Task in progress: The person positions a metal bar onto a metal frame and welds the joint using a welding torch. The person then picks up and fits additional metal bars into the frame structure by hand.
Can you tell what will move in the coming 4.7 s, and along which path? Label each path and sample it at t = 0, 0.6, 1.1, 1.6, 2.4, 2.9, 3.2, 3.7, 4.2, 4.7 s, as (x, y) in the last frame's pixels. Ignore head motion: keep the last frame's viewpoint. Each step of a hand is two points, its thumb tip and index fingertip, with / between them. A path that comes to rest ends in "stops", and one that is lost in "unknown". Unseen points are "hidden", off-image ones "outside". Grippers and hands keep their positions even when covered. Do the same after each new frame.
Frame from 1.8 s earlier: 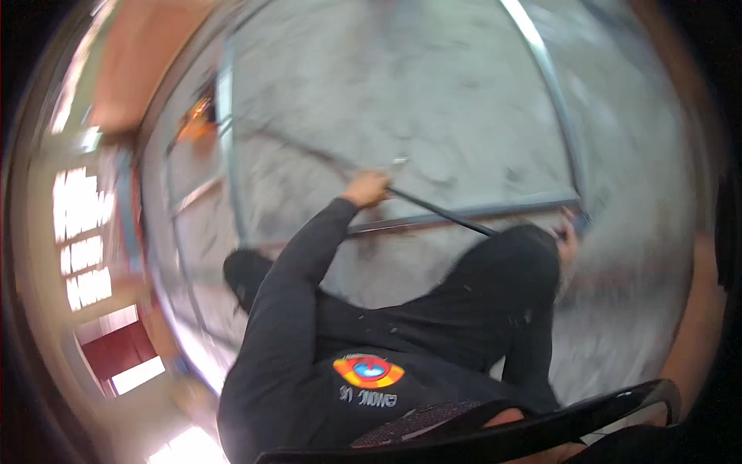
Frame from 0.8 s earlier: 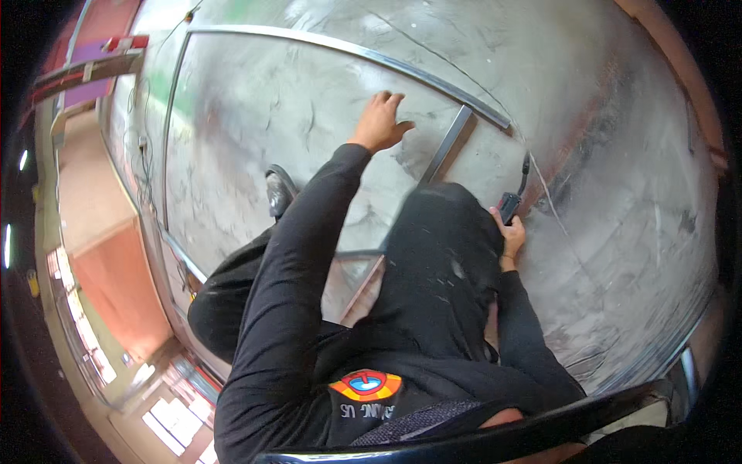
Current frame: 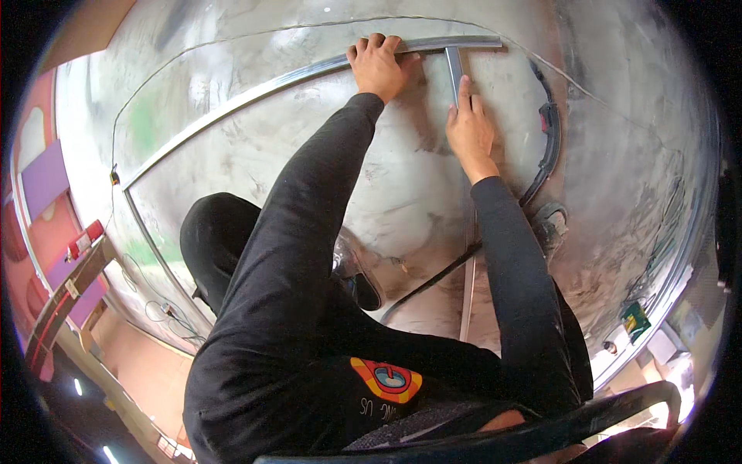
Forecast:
short square metal crossbar: (472, 226) (471, 221) (476, 227) (469, 210) stops
left hand: (417, 58)/(397, 39) (415, 56)/(396, 44) (420, 55)/(403, 46) (413, 54)/(396, 43) (408, 46)/(387, 32) stops
right hand: (450, 109)/(466, 78) (454, 112)/(459, 72) (458, 115)/(462, 71) (454, 109)/(461, 66) (452, 101)/(455, 60) (450, 99)/(453, 59) (450, 70)/(458, 39) (446, 70)/(448, 39) stops

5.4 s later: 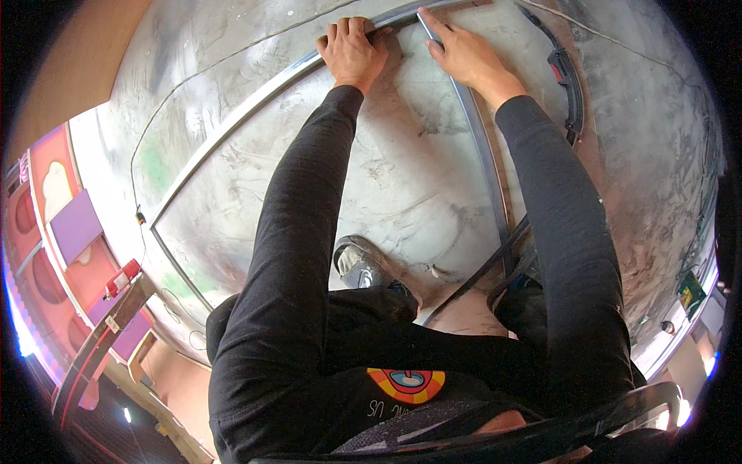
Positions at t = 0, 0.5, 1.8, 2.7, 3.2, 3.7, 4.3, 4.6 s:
right hand: (436, 43)/(431, 13) (429, 41)/(420, 9) (439, 41)/(432, 13) (428, 43)/(423, 10) (430, 43)/(426, 10) (432, 44)/(429, 9) (462, 40)/(477, 9) (566, 102)/(590, 92)

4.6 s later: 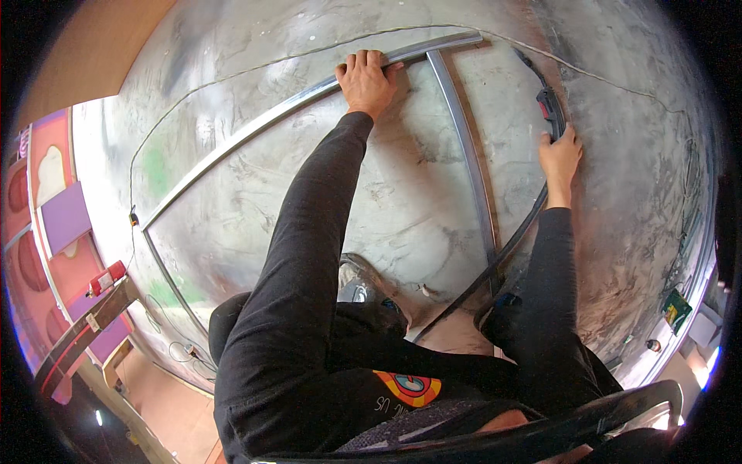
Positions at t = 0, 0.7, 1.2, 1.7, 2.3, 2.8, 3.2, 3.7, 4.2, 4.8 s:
black welding torch with cable: (551, 110) (556, 137) (522, 118) (513, 125) stops
right hand: (547, 134)/(569, 123) (553, 106)/(544, 122) (523, 90)/(510, 117) (518, 95)/(499, 124) (513, 94)/(494, 123) (510, 93)/(493, 122) (509, 95)/(494, 124) (513, 96)/(496, 122) (512, 96)/(501, 121) (513, 100)/(494, 125)

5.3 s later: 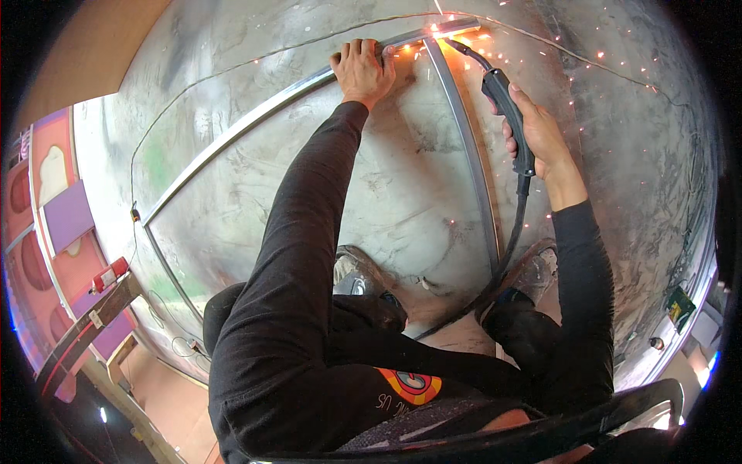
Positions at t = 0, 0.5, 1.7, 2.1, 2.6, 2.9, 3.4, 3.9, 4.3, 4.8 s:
left hand: (391, 48)/(375, 47) (397, 49)/(380, 47) (380, 55)/(364, 50) (390, 47)/(377, 46) (390, 45)/(377, 44) (390, 46)/(376, 45) (412, 57)/(396, 51) (386, 44)/(377, 44) (390, 50)/(373, 43) (382, 57)/(368, 48)
right hand: (513, 85)/(499, 114) (522, 84)/(501, 108) (510, 90)/(500, 117) (512, 85)/(496, 113) (512, 84)/(497, 111) (509, 86)/(496, 113) (520, 98)/(507, 118) (516, 89)/(505, 103) (525, 88)/(506, 99) (529, 73)/(491, 84)

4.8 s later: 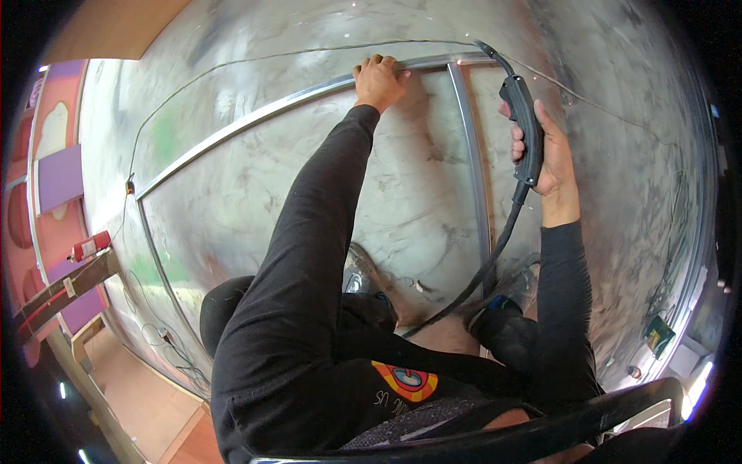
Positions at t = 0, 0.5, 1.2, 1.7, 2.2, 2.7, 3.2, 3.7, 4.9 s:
black welding torch with cable: (525, 121) (499, 109) (551, 144) (530, 178) stops
left hand: (406, 75)/(395, 64) (408, 104)/(395, 84) (413, 117)/(397, 98) (267, 201)/(258, 199) (359, 397)/(359, 396) (401, 382)/(394, 371) (488, 382)/(480, 370) (407, 454)/(425, 437) outside/(495, 452)
right hand: (538, 102)/(505, 109) (504, 113)/(502, 112) (549, 168)/(566, 167) (568, 146)/(572, 138) (574, 159)/(563, 136) (572, 189)/(568, 200) (217, 130)/(309, 63) (75, 248)/(70, 202) (231, 407)/(233, 395)

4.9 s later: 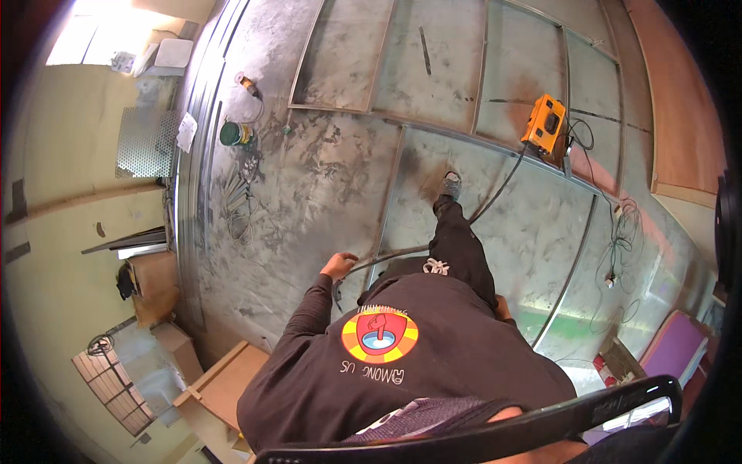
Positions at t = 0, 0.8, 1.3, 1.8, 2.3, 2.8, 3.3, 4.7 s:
left hand: (354, 264)/(357, 260) (347, 154)/(347, 159) outside outside outside outside outside outside
right hand: (484, 297)/(485, 294) (520, 101)/(518, 108) (527, 114)/(528, 121) outside outside outside outside outside

